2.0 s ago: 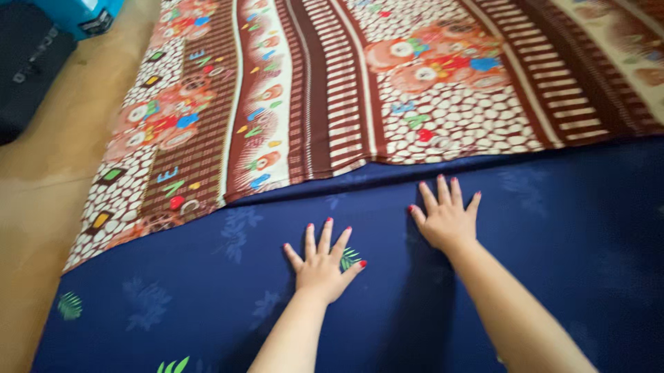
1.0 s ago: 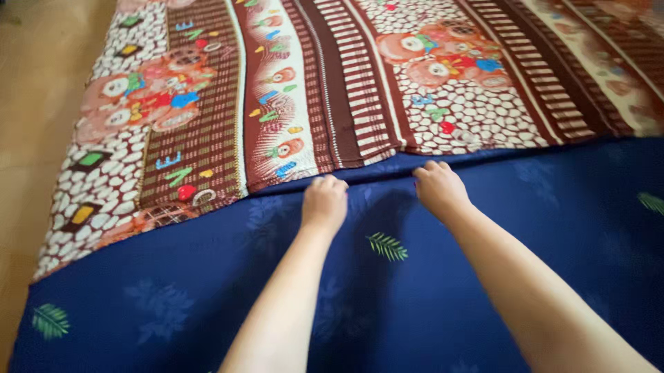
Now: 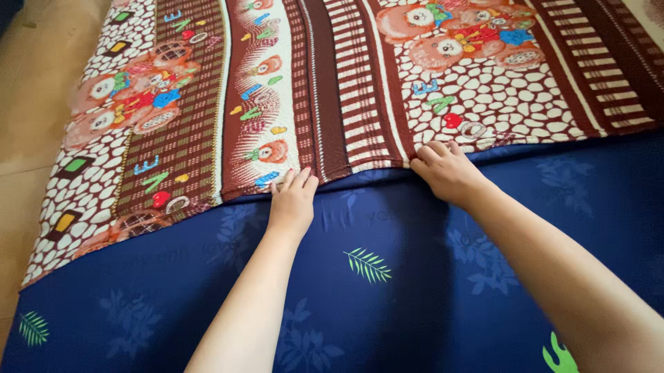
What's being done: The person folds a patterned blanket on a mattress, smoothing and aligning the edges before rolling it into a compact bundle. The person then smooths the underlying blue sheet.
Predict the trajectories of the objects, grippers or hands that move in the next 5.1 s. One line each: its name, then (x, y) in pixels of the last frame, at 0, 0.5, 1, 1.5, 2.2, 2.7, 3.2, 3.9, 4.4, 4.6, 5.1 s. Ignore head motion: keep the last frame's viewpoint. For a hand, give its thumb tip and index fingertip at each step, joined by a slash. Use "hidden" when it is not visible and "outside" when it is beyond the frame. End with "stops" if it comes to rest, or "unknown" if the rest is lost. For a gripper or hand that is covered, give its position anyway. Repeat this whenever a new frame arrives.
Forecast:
brown teddy bear patterned blanket: (363, 78) (376, 56) (376, 56) (397, 48) outside stops
left hand: (308, 190)/(313, 181) (415, 188)/(415, 148) (459, 168)/(454, 137) (489, 194)/(483, 157) (468, 170)/(478, 136) (417, 153)/(412, 134) (333, 194)/(319, 159) (206, 226)/(189, 199) outside unknown
right hand: (424, 175)/(413, 164) (427, 187)/(427, 149) (503, 166)/(492, 142) (500, 164)/(499, 152) (530, 161)/(547, 134) (521, 132)/(529, 128) (345, 148)/(347, 115) (336, 193)/(322, 168) outside unknown

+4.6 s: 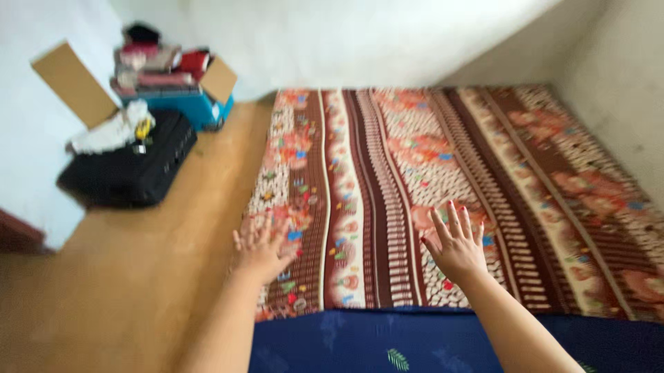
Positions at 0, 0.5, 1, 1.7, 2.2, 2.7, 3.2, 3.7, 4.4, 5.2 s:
left hand: (296, 254)/(286, 218) (211, 148)/(193, 93) (142, 72)/(129, 26) outside outside outside outside outside outside (243, 98)/(244, 97)
right hand: (424, 241)/(434, 209) (459, 132)/(495, 82) (391, 51)/(418, 3) outside outside outside (219, 11)/outside (184, 39)/(217, 17) (215, 26)/(243, 11) (256, 112)/(273, 103)

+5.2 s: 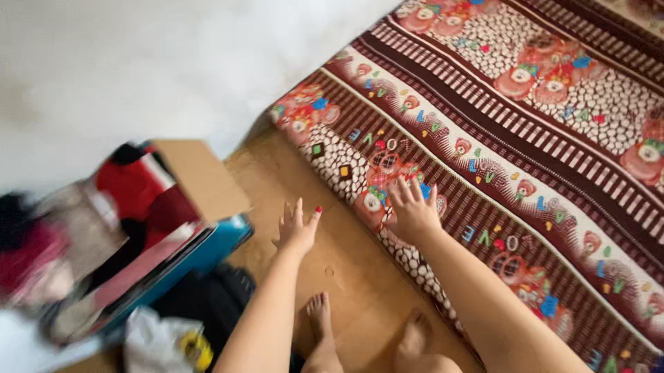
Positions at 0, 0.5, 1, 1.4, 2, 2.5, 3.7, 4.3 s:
left hand: (319, 211)/(298, 199) (341, 202)/(327, 192) (347, 198)/(331, 192) (346, 197)/(331, 194) (342, 191)/(328, 188) (333, 181)/(316, 188) (330, 183)/(319, 185) (382, 183)/(379, 165)
right hand: (384, 225)/(389, 187) (354, 218)/(359, 190) (353, 216)/(347, 197) (354, 213)/(345, 196) (348, 216)/(342, 191) (402, 214)/(413, 194) (362, 212)/(367, 195) (426, 186)/(443, 173)

